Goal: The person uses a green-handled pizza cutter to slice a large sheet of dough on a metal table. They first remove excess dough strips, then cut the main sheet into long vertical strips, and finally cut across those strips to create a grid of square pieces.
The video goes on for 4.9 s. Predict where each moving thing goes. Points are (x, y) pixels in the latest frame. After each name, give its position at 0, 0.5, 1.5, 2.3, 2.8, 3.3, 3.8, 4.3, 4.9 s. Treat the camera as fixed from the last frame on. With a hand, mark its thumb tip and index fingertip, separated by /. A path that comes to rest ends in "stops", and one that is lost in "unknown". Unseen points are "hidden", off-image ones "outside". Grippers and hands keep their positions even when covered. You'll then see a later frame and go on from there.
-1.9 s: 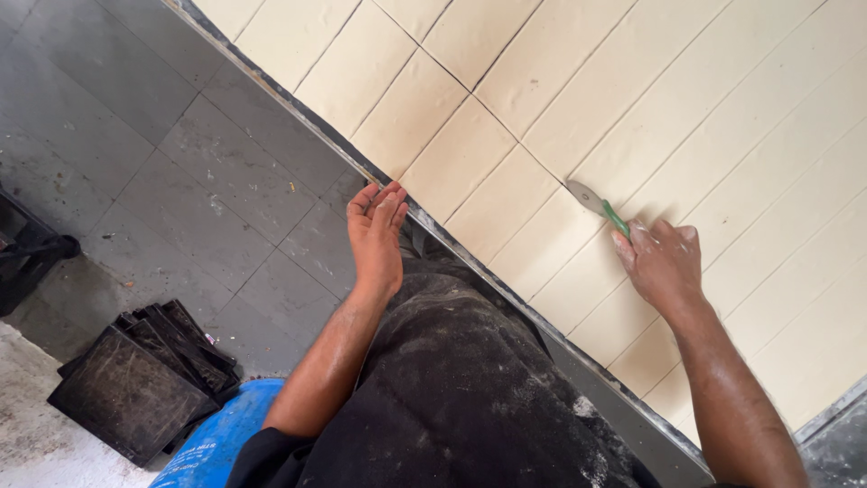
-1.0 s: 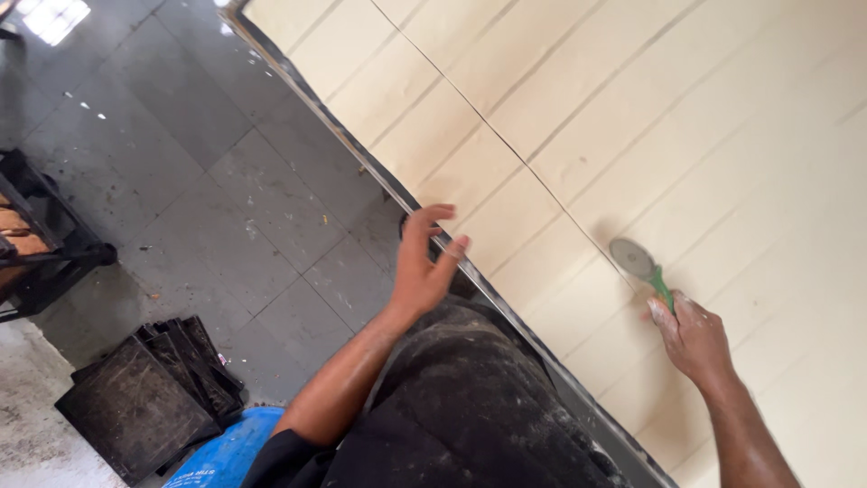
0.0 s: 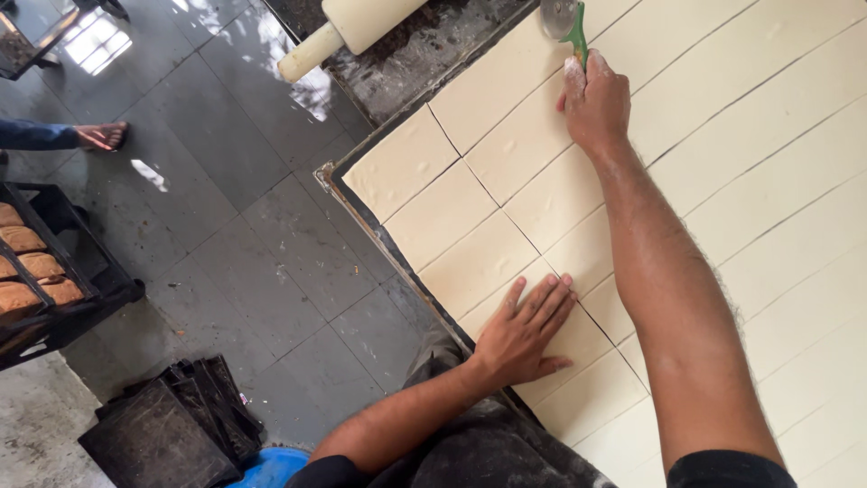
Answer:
green-handled pizza cutter: (574, 33) (566, 24) (631, 130) (702, 225) (751, 294) (790, 354) (817, 401) (818, 403) (743, 52)
left hand: (571, 363)/(571, 294) (571, 363)/(572, 294) (575, 362)/(574, 293) (575, 362)/(571, 291) (578, 365)/(576, 291) (607, 381)/(603, 305) (607, 378)/(603, 307) (606, 376)/(599, 301) (676, 302)/(692, 228)
right hand: (569, 60)/(570, 79) (564, 53)/(569, 69) (646, 160)/(659, 172) (722, 259)/(730, 265) (773, 330)/(776, 333) (813, 395)/(813, 392) (838, 442)/(841, 435) (836, 440)/(840, 433) (732, 85)/(727, 104)

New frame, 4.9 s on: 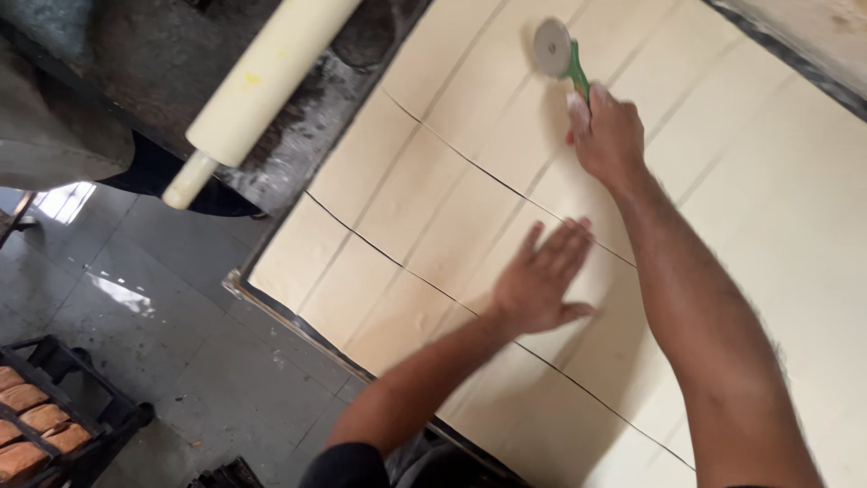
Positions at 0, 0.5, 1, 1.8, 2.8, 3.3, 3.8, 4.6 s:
green-handled pizza cutter: (570, 66) outside outside (601, 73) (759, 188) (836, 251) (864, 284) outside
right hand: (572, 97)/(579, 113) (484, 3)/(494, 17) (500, 0)/outside (623, 99)/(642, 103) (788, 219)/(799, 225) outside outside outside

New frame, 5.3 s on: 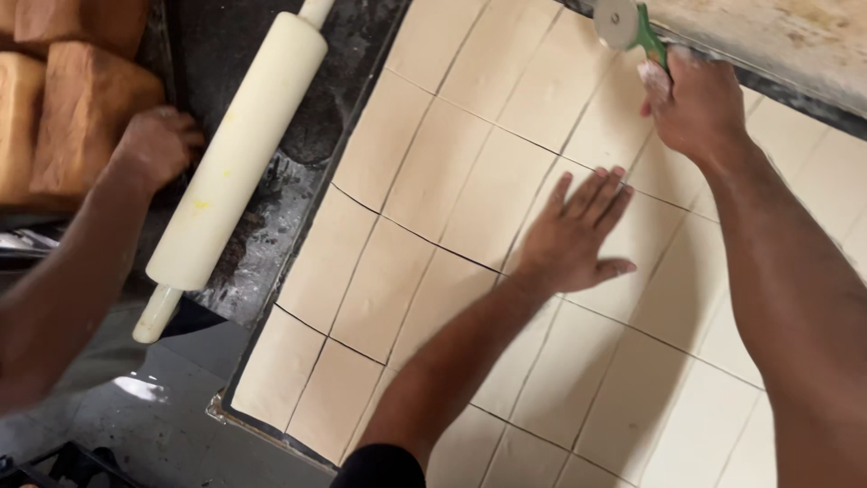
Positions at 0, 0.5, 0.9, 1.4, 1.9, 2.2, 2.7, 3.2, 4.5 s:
green-handled pizza cutter: (642, 33) (602, 10) outside outside (603, 5) (637, 23) (707, 61) (765, 84) outside
right hand: (641, 70)/(656, 87) outside outside outside (629, 22)/(651, 12) (663, 41)/(687, 27) (733, 81)/(752, 68) (810, 107)/(829, 109) outside

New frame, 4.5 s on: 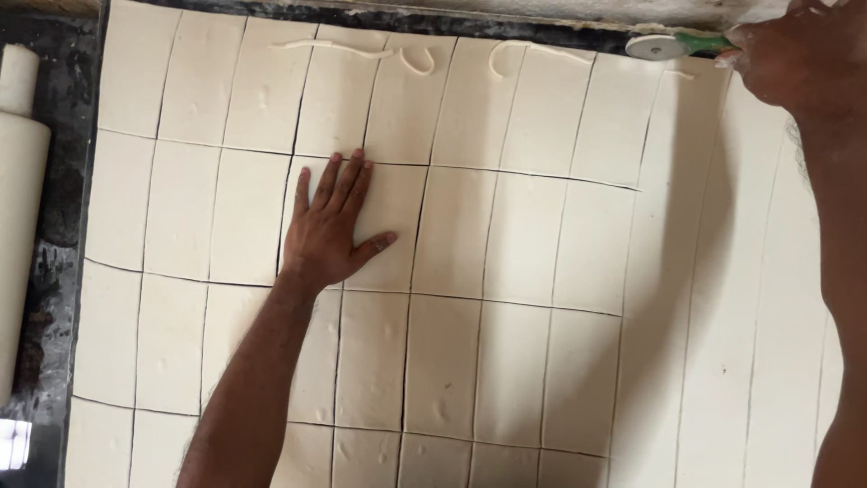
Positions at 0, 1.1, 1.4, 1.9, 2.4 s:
green-handled pizza cutter: (681, 45) (642, 96) (559, 204) stops
long wavy dough strip: (335, 46) (335, 46) (335, 46) (334, 46) (355, 40)
hooked thin dough strip: (531, 46) (531, 46) (531, 46) (512, 67) (508, 53)
left hand: (397, 236)/(364, 161) (397, 233)/(365, 159) (373, 188)/(356, 143) (295, 51)/(293, 31) (384, 65)/(385, 61)
right hand: (728, 66)/(748, 50) (686, 129)/(682, 125) (576, 230)/(585, 190) (534, 70)/(525, 44) (482, 69)/(484, 66)

